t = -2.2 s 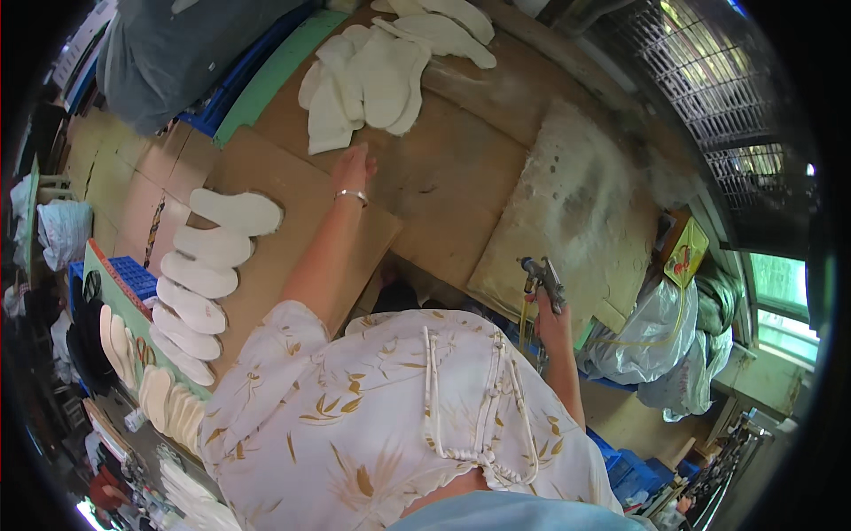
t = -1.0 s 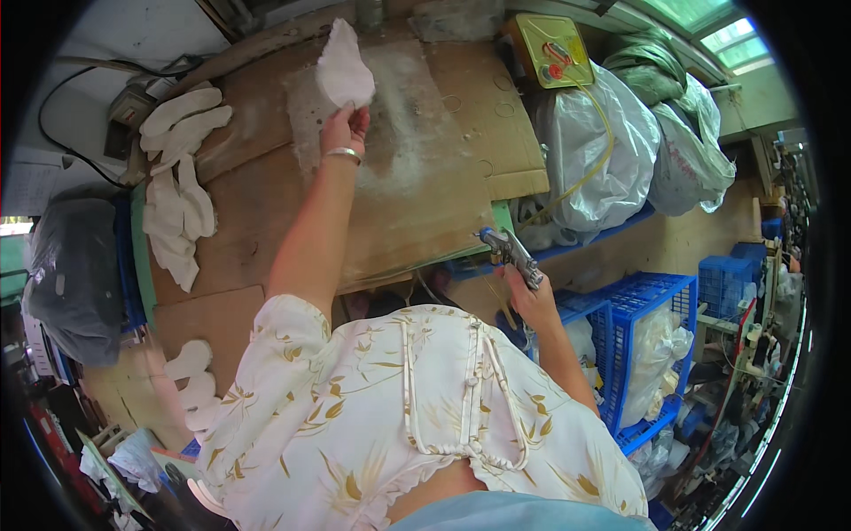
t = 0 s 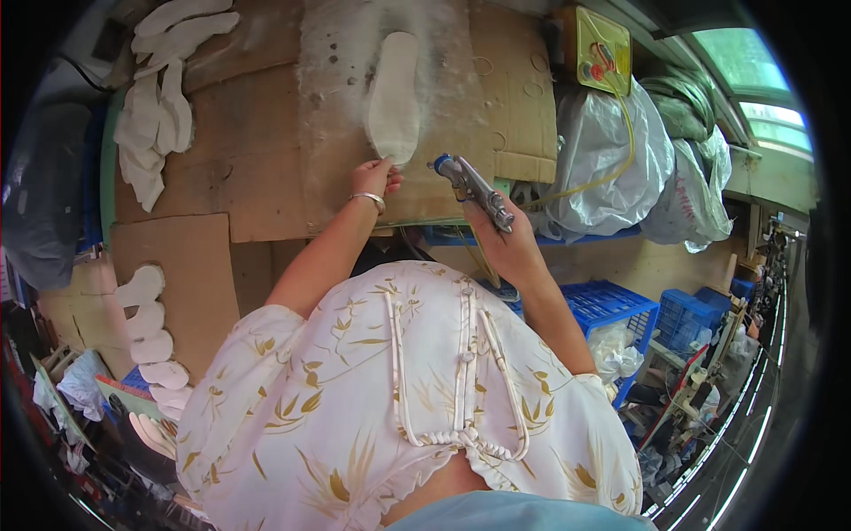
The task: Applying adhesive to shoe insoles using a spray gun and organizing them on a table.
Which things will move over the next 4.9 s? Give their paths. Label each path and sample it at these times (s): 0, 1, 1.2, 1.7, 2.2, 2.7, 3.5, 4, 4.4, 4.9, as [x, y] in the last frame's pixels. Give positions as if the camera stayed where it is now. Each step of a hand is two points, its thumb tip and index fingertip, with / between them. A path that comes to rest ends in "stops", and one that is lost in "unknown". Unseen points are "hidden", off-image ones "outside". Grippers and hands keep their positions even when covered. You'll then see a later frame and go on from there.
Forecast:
metal spray gun: [473, 187] [466, 80] [469, 58] [475, 93] [479, 143] [459, 178] [476, 69] [512, 133] [488, 147] [362, 161]
white fabric insole: [395, 100] [398, 101] [399, 101] [398, 100] [397, 99] [397, 101] [399, 100] [395, 89] [233, 140] [90, 234]
left hand: [391, 159]/[390, 165] [395, 162]/[396, 167] [396, 162]/[396, 168] [396, 164]/[395, 168] [393, 164]/[393, 165] [392, 164]/[393, 165] [396, 166]/[397, 168] [402, 138]/[405, 139] [220, 164]/[224, 155] [86, 262]/[85, 254]
right hand: [473, 212]/[476, 207] [455, 99]/[463, 113] [459, 76]/[466, 93] [466, 110]/[472, 128] [473, 162]/[480, 173] [458, 199]/[464, 201] [466, 91]/[472, 105] [519, 150]/[509, 149] [495, 161]/[486, 157] [370, 173]/[370, 173]

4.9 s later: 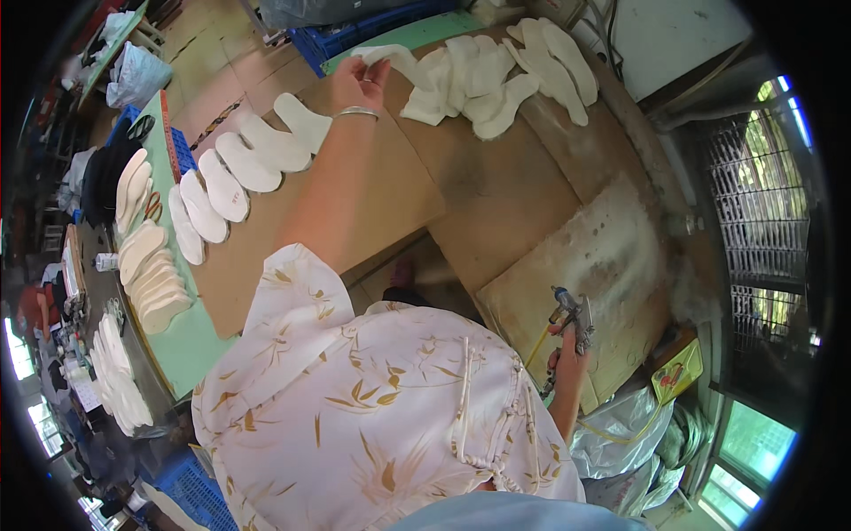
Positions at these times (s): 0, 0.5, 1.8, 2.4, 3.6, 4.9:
metal spray gun: [573, 316] [549, 286] [542, 351] [554, 363] [597, 385] [656, 312]
white fabric insole: [392, 60] [327, 87] [355, 105] stops
white fabric insole: [481, 69] [481, 69] [481, 75] [596, 129] [605, 285] [605, 282]
left hand: [357, 60]/[363, 55] [340, 102]/[342, 102] [475, 119]/[468, 112] [589, 117]/[586, 118] [559, 298]/[552, 299] [555, 302]/[550, 305]
right hand: [572, 328]/[565, 323] [547, 297]/[542, 298] [533, 360]/[524, 360] [544, 372]/[536, 372] [588, 394]/[584, 393] [647, 314]/[638, 320]

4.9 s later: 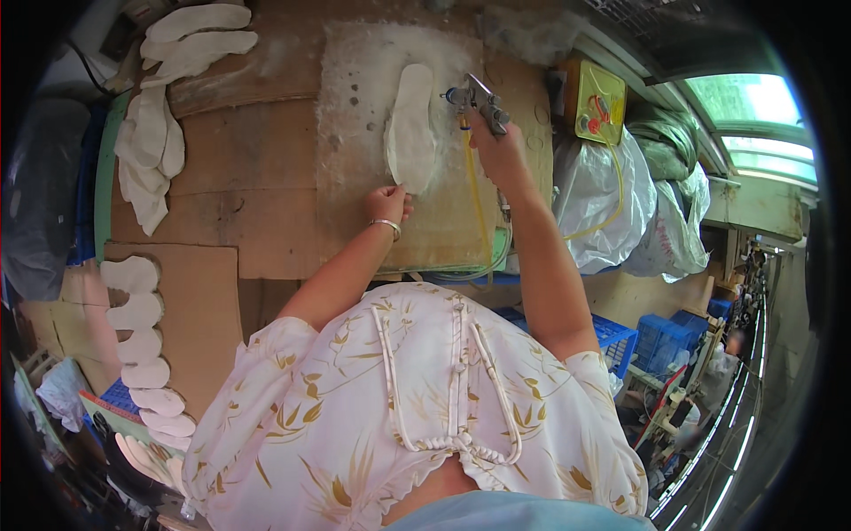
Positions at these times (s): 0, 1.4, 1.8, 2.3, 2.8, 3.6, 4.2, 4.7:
metal spray gun: [481, 102] [484, 191] [468, 204] [478, 150] [495, 99] [499, 187] [362, 258] [309, 290]
white fabric insole: [412, 129] [410, 130] [410, 130] [410, 131] [415, 126] [247, 228] [163, 506] [213, 489]
left hand: [403, 186]/[404, 192] [397, 186]/[399, 188] [396, 186]/[398, 187] [397, 188]/[400, 190] [402, 183]/[404, 185] [244, 230]/[245, 236] [153, 461]/[155, 463] [242, 474]/[244, 475]
right hand: [472, 117]/[474, 130] [477, 208]/[484, 216] [464, 223]/[470, 226] [470, 168]/[476, 178] [485, 116]/[485, 130] [513, 198]/[498, 199] [373, 268]/[374, 260] [317, 299]/[325, 292]

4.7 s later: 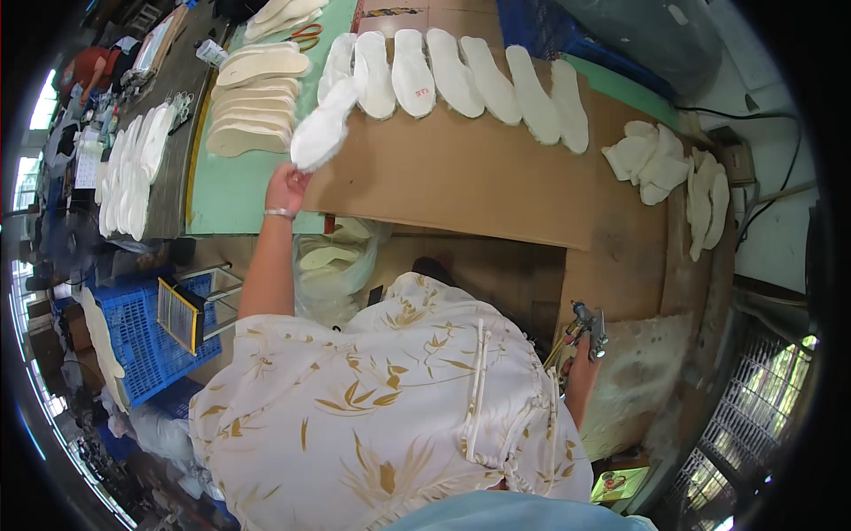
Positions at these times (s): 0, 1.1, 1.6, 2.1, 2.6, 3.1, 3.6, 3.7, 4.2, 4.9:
metal spray gun: [589, 327] [592, 327] [589, 330] [588, 341] [594, 404] [595, 407] [596, 411] [587, 421] [543, 457] [593, 440]
white fabric insole: [323, 127] [324, 150] [323, 155] [323, 155] [323, 155] hidden hidden hidden hidden hidden
white fabric insole: [664, 159] [664, 159] [664, 159] [664, 159] [664, 159] [658, 153] [711, 220] [708, 257] [655, 357] [625, 354]
left hand: [296, 162]/[294, 164] [312, 122]/[311, 125] [308, 130]/[309, 134] [370, 107]/[365, 101] [610, 180]/[606, 172] [643, 152]/[636, 144] [717, 209]/[715, 205] [724, 246]/[722, 241] [642, 349]/[642, 346] [591, 353]/[586, 349]
right hand: [588, 336]/[581, 335] [586, 337]/[581, 338] [586, 333]/[579, 334] [579, 347]/[567, 351] [587, 405]/[583, 402] [589, 407]/[587, 404] [588, 411]/[581, 408] [581, 420]/[575, 416] [536, 454]/[532, 449] [585, 445]/[580, 441]

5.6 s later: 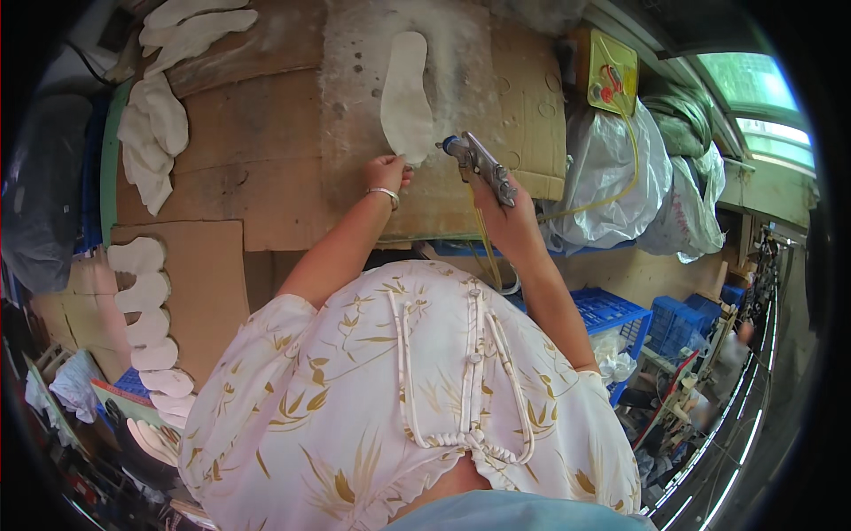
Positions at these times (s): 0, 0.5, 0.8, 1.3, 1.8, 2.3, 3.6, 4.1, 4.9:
metal spray gun: [479, 163] [473, 98] [471, 64] [480, 64] [483, 107] [484, 152] [483, 65] [547, 146] [412, 185]
white fabric insole: [406, 100] [406, 99] [408, 100] [409, 100] [406, 100] [403, 100] [409, 98] [420, 77] [155, 394]
left hand: [404, 156]/[403, 161] [405, 158]/[404, 164] [405, 159]/[405, 165] [405, 158]/[405, 164] [403, 156]/[403, 162] [400, 156]/[402, 161] [404, 158]/[406, 162] [402, 110]/[403, 110] [166, 418]/[161, 412]
right hand: [477, 184]/[482, 190] [466, 116]/[472, 128] [463, 77]/[467, 101] [470, 79]/[477, 99] [476, 124]/[484, 144] [478, 169]/[488, 182] [475, 79]/[476, 100] [555, 162]/[537, 161] [427, 193]/[422, 190]

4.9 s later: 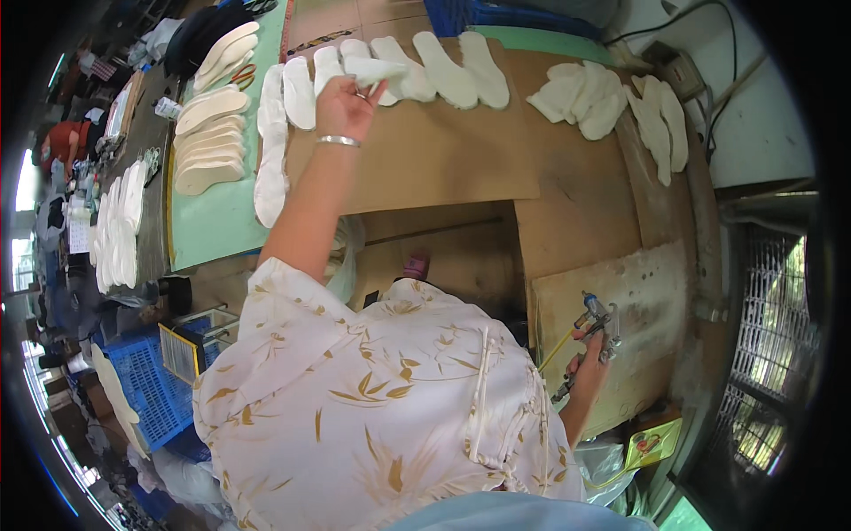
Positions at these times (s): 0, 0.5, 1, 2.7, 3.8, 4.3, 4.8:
metal spray gun: [598, 323] [574, 290] [560, 288] [601, 351] [561, 424] [594, 445] [586, 376]
white fabric insole: [376, 70] [279, 92] [283, 86] [318, 75] hidden hidden hidden
white fabric insole: [605, 108] [605, 108] [605, 108] [595, 99] [670, 284] [618, 307] [617, 305]
left hand: [350, 78]/[356, 72] [255, 98]/[259, 90] [249, 78]/[251, 75] [567, 122]/[561, 126] [633, 281]/[633, 279] [566, 316]/[561, 314] [563, 318]/[558, 317]
right hand: [599, 335]/[591, 330] [571, 298]/[566, 300] [559, 297]/[554, 298] [593, 354]/[588, 350] [552, 425]/[544, 416] [586, 447]/[581, 439] [576, 382]/[572, 386]

